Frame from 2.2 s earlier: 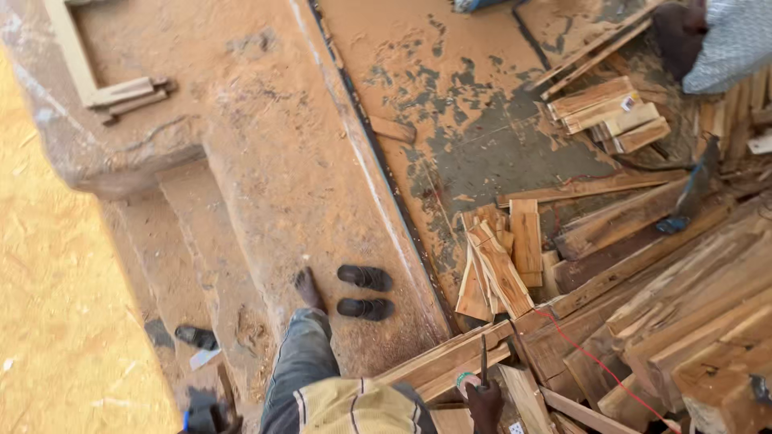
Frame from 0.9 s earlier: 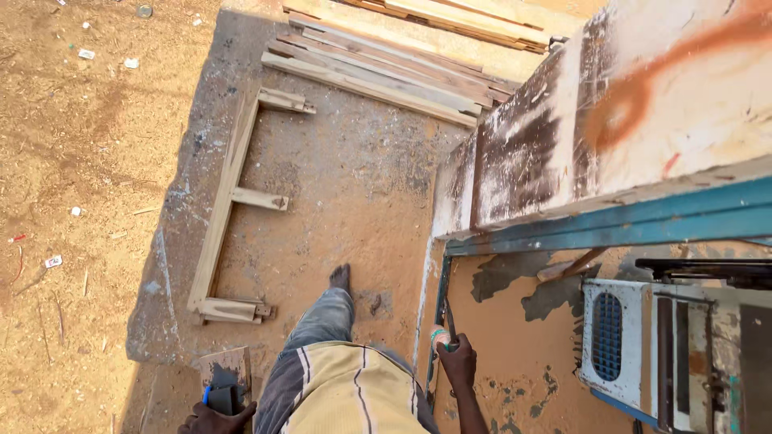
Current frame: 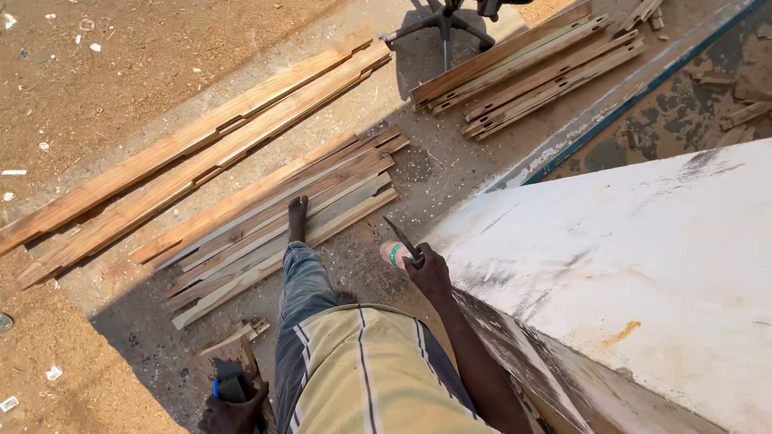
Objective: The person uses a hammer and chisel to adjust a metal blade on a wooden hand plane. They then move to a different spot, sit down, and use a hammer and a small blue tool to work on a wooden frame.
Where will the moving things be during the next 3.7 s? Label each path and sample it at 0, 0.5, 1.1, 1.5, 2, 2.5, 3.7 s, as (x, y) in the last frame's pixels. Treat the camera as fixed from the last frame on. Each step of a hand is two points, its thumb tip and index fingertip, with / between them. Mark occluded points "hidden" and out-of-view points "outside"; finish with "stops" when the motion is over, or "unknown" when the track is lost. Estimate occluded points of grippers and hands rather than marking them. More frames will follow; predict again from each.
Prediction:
sharpening stone on wooden base: (233, 379) (212, 190) (379, 117) (455, 76) (519, 51) outside outside
plastic water bottle with green cap: (396, 254) (476, 210) (575, 154) (627, 142) (648, 155) hidden outside
long chisel with dark handle: (407, 244) (501, 204) (593, 152) (649, 139) (669, 149) (685, 134) outside
blue and white pen: (216, 388) (193, 184) (374, 103) (454, 59) (523, 34) outside outside
left hand: (270, 378)/(207, 395) (251, 203)/(194, 183) (404, 139)/(364, 112) (470, 97)/(444, 69) (541, 70)/(513, 45) outside outside
right hand: (404, 260)/(418, 254) (481, 212)/(494, 215) (579, 151)/(594, 155) (633, 141)/(644, 146) (659, 148)/(662, 157) (672, 123)/(672, 136) outside

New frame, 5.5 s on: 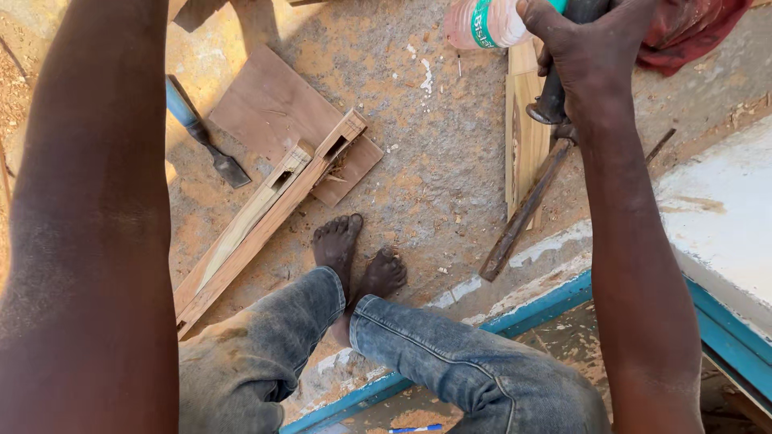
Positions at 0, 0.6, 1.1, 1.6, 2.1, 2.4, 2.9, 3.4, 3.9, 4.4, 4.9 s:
plastic water bottle with green cap: (489, 22) outside stops
long chisel with dark handle: (562, 75) (574, 66) (486, 101) (492, 92) (490, 69) (485, 99) stops
right hand: (525, 4)/outside (567, 39)/(569, 38) (467, 96)/(491, 89) (480, 91)/(497, 74) (480, 73)/(506, 55) (492, 164)/(491, 142) (451, 388)/(419, 361) (501, 298)/(493, 275) (517, 228)/(507, 219) (556, 315)/(545, 306) (494, 395)/(477, 376)

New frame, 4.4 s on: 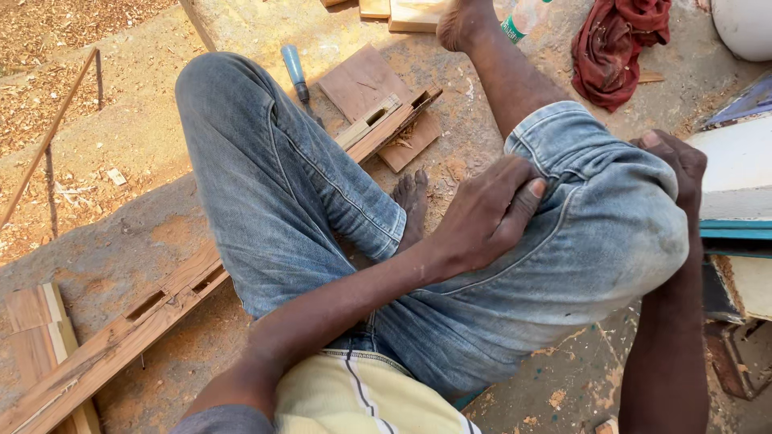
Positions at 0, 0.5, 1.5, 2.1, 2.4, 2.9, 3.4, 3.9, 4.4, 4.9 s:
long mortised wooden rail with pale side: (203, 287) (203, 287) (203, 287) (223, 267) (402, 191) (198, 308) (216, 287) (232, 270) (219, 289) (193, 285)
long mortised wooden rail: (187, 275) (187, 275) (224, 235) (195, 284) (172, 325) (169, 297) (194, 241) (172, 243) stops
left hand: (527, 189)/(518, 188) (190, 230)/(164, 215) (219, 276)/(190, 268) (199, 319)/(174, 310) (196, 343)/(167, 339) (177, 303)/(138, 295) (179, 248)/(138, 254) (221, 259)/(184, 242) (239, 272)/(218, 255) (224, 285)/(215, 266)
right hand: (642, 145)/(626, 160) (621, 222)/(593, 227) (556, 237)/(528, 255) (487, 148)/(484, 140) (508, 211)/(520, 216) (566, 181)/(575, 189) (513, 57)/(516, 61) (416, 121)/(409, 101) (405, 119)/(402, 101) (402, 109)/(396, 94)

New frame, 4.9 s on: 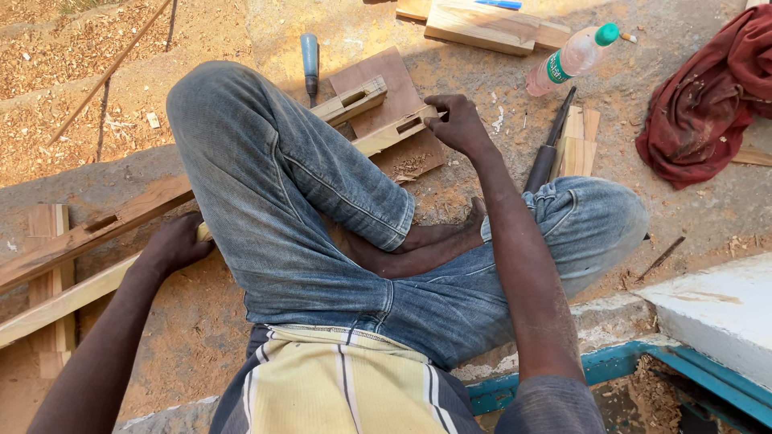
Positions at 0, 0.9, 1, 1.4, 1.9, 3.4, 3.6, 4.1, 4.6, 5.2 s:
long mortised wooden rail with pale side: (203, 231) (202, 278) (207, 265) (192, 221) (182, 234) hidden hidden (220, 157) (218, 232) (199, 267)
left hand: (212, 247)/(212, 226) (213, 276)/(206, 254) (215, 267)/(209, 242) (214, 245)/(174, 226) (143, 233)/(171, 221) unknown
right hand: (428, 122)/(429, 103) (426, 131)/(425, 115) (427, 128)/(423, 112) (421, 132)/(412, 99) (430, 124)/(426, 95) unknown

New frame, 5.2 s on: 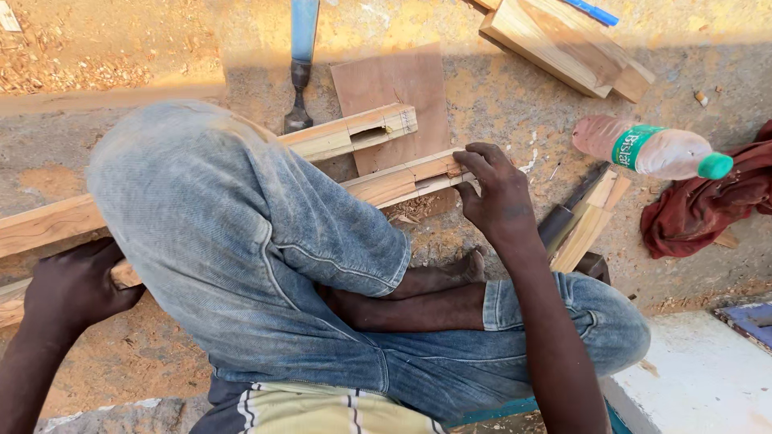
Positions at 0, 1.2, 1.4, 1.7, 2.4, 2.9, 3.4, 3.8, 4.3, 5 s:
long chisel with dark handle: (571, 207) (571, 207) (571, 207) (571, 207) (571, 207) (571, 207) (571, 207) (546, 174) (597, 183) (504, 130)
wooden-handled adze hammer: (591, 266) hidden hidden hidden hidden hidden (587, 273) (589, 266) (612, 276) (627, 360)
long mortised wooden rail with pale side: (127, 272) (135, 290) (137, 244) (138, 226) (150, 271) (402, 157) (129, 292) stops
left hand: (140, 286)/(131, 245) (401, 210)/(400, 164) (399, 136)/(407, 121) (388, 119)/(395, 107) (438, 150)/(456, 134) (432, 150)/(430, 141) (483, 204)/(500, 196) (503, 215)/(520, 221) (573, 227)/(600, 236) (546, 181)/(533, 118)
right hand: (461, 188)/(460, 156) (632, 315)/(645, 302) (630, 309)/(648, 302) (634, 314)/(651, 304) (632, 326)/(645, 312) (635, 272)/(615, 247) (547, 303)/(549, 293) (506, 303)/(504, 283) (471, 297)/(467, 278) (553, 278)/(558, 263)

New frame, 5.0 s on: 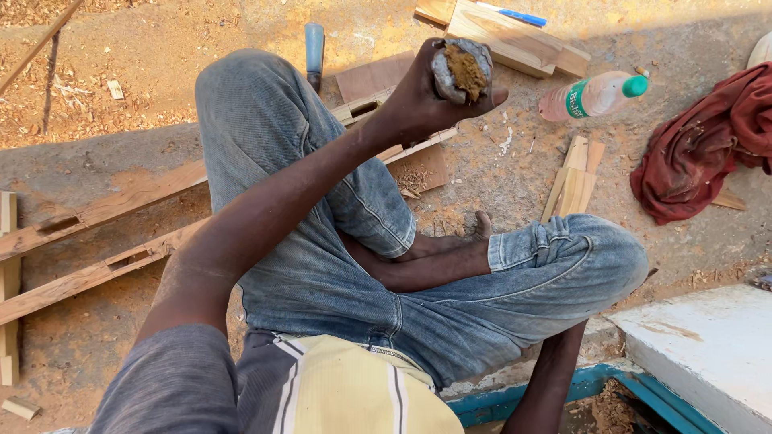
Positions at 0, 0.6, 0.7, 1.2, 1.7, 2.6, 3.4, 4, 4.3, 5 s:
long chisel with dark handle: (458, 75) (484, 140) (492, 154) (466, 211) (467, 197) (482, 136) (437, 83) (520, 139) (490, 212) (505, 189)
wooden-handled adze hammer: (648, 309) (689, 399) (692, 403) (624, 399) (640, 385) (639, 293) (658, 314) (621, 290) (623, 293) (659, 363)
left hand: (499, 108)/(482, 69) (497, 171)/(502, 137) (502, 182)/(514, 154) (496, 256)/(511, 238) (495, 233)/(505, 212) (489, 160)/(489, 109) (485, 74)/(470, 41) (535, 173)/(534, 145) (509, 260)/(529, 235) (536, 227)/(544, 201)
right hand: (567, 263)/(571, 252) (686, 377)/(723, 399) (707, 384)/(720, 392) (755, 425)/(704, 426) (600, 326)/(615, 340) (558, 254)/(582, 258) (584, 289)/(606, 307) (557, 295)/(573, 301) (564, 300)/(578, 305) (610, 316)/(620, 329)

